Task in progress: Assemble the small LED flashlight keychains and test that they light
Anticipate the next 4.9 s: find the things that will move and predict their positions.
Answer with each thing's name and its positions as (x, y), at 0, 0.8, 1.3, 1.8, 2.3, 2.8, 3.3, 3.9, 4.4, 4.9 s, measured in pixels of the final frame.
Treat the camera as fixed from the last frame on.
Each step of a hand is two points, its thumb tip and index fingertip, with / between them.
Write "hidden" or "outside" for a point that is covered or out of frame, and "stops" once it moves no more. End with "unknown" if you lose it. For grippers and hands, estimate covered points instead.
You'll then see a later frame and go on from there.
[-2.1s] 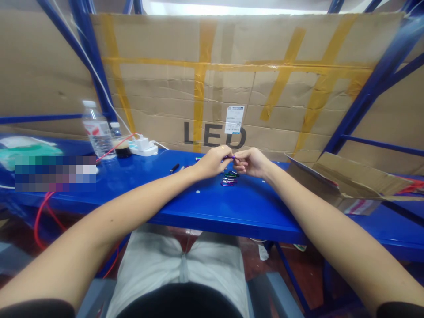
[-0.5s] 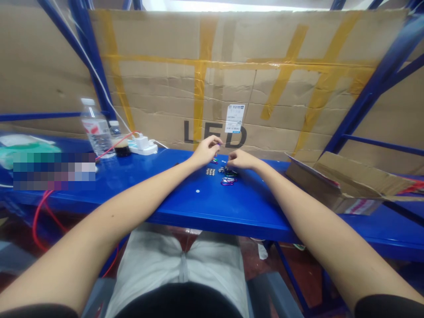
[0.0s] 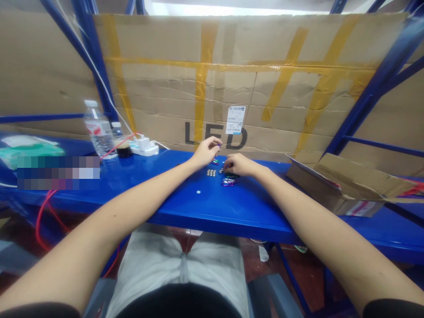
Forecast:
purple mini flashlight: (217, 145) (222, 151) (226, 154) (226, 158) (227, 158) (228, 158) (228, 157) (227, 158) (221, 155) (219, 154)
silver flashlight end cap: (222, 170) (229, 152) (230, 155) (231, 158) (230, 158) (231, 158) (231, 157) (230, 158) (226, 155) (223, 154)
left hand: (218, 148)/(222, 145) (227, 154)/(230, 154) (226, 154)/(226, 158) (229, 158)/(229, 159) (228, 157)/(228, 160) (229, 159)/(227, 161) (228, 158)/(227, 161) (228, 159)/(230, 158) (225, 157)/(227, 154) (221, 150)/(222, 147)
right hand: (228, 170)/(226, 172) (231, 152)/(232, 158) (230, 155)/(235, 163) (229, 157)/(235, 162) (229, 159)/(235, 164) (231, 160)/(235, 163) (231, 159)/(237, 162) (229, 158)/(233, 163) (236, 159)/(236, 160) (237, 178)/(234, 176)

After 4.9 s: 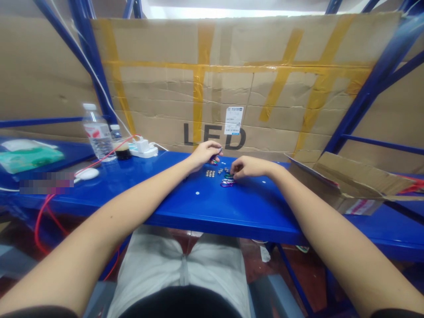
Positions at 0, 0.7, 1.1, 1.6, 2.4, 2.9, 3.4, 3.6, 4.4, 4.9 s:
purple carabiner clip: (227, 184) (228, 181) (229, 165) (227, 160) (229, 158) stops
left hand: (219, 150)/(221, 148) (220, 153)/(222, 150) (225, 158)/(225, 156) (227, 160)/(224, 155) (227, 157)/(224, 152) stops
right hand: (236, 178)/(233, 177) (239, 182)/(237, 181) (236, 169)/(235, 168) (226, 164)/(228, 164) (225, 158)/(228, 160) (226, 158)/(230, 158) (228, 156)/(232, 155) (227, 155)/(231, 154) (226, 154)/(232, 153) (225, 154)/(236, 153)

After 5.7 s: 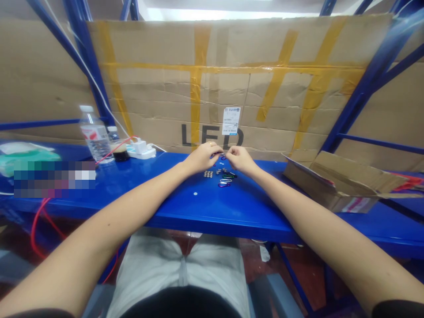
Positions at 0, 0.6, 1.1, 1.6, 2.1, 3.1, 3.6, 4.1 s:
purple mini flashlight: (219, 155) (218, 152) (218, 154) (215, 149) (218, 150) (215, 163) stops
left hand: (219, 154)/(225, 154) (219, 152)/(222, 152) (219, 153)/(222, 154) (217, 150)/(220, 147) (218, 152)/(222, 150) (214, 129)/(232, 144) (209, 128)/(228, 147) (206, 129)/(224, 146)
right hand: (226, 156)/(229, 157) (227, 153)/(231, 153) (226, 153)/(231, 153) (226, 151)/(227, 153) (220, 155)/(222, 157) (212, 170)/(213, 172) stops

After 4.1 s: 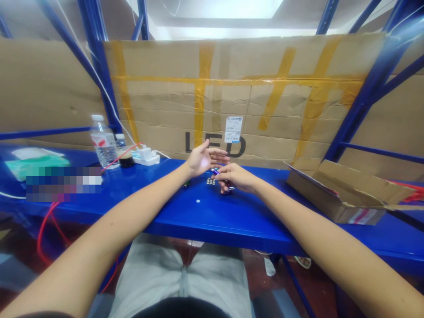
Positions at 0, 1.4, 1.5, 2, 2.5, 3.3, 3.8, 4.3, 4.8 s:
left hand: (209, 138)/(226, 154) (209, 137)/(227, 154) (209, 136)/(227, 154) (209, 136)/(228, 153) (208, 136)/(228, 154) (207, 136)/(228, 152) (211, 137)/(228, 154) (219, 167)/(220, 165) (208, 166)/(207, 164)
right hand: (212, 178)/(216, 181) (212, 178)/(220, 182) (212, 178)/(219, 182) (212, 178)/(217, 181) (212, 175)/(214, 178) (215, 174)/(215, 175) (216, 173)/(219, 174) (217, 171)/(220, 165) (224, 167)/(222, 165)

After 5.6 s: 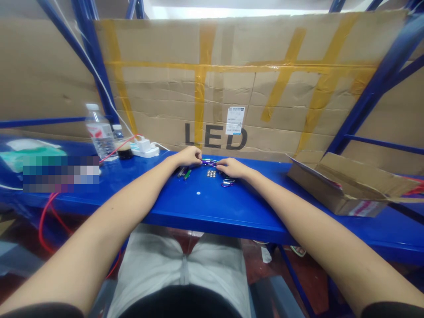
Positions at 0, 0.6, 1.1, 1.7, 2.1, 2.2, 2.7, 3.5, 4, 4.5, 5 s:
green mini flashlight: (187, 174) (187, 174) (187, 174) (188, 173) (211, 153) (217, 155) (223, 156) (224, 157) (226, 157) stops
bunch of dark flashlight bodies: (180, 171) (180, 171) (180, 171) (180, 171) (180, 171) (180, 171) (180, 171) (181, 171) (186, 174) stops
left hand: (201, 164)/(199, 163) (199, 164)/(199, 163) (196, 166)/(196, 163) (186, 177)/(196, 172) (213, 160)/(212, 156) (217, 158)/(215, 155) (188, 166)/(188, 161) (191, 173)/(189, 170) (197, 174)/(188, 173) (209, 169)/(212, 172) (210, 172)/(210, 172)
right hand: (217, 167)/(214, 168) (220, 162)/(219, 168) (224, 160)/(222, 165) (225, 156)/(223, 163) (220, 160)/(218, 161) (216, 163)/(215, 162) (219, 161)/(220, 163) (221, 163)/(220, 165) (222, 163)/(223, 165) (225, 159)/(226, 163) (225, 160)/(226, 164)

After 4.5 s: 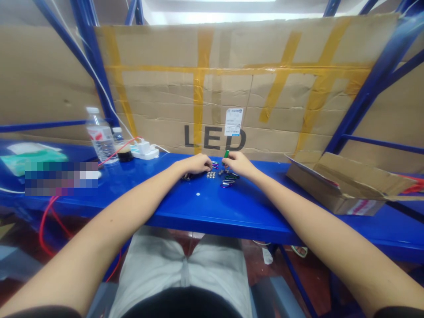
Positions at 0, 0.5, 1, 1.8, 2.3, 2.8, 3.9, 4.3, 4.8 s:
button cell battery stack: (208, 175) (208, 175) (208, 173) (205, 172) (205, 172) (203, 171) (223, 156) hidden hidden
left hand: (209, 170)/(211, 173) (210, 173)/(210, 173) (207, 171)/(209, 172) (203, 173)/(201, 171) (203, 174)/(200, 173) (200, 172)/(199, 173) (223, 157)/(225, 158) stops
right hand: (224, 160)/(225, 164) (224, 161)/(225, 165) (224, 161)/(226, 165) (223, 162)/(222, 164) (221, 165)/(223, 168) (221, 165)/(223, 168) (225, 161)/(216, 158) stops

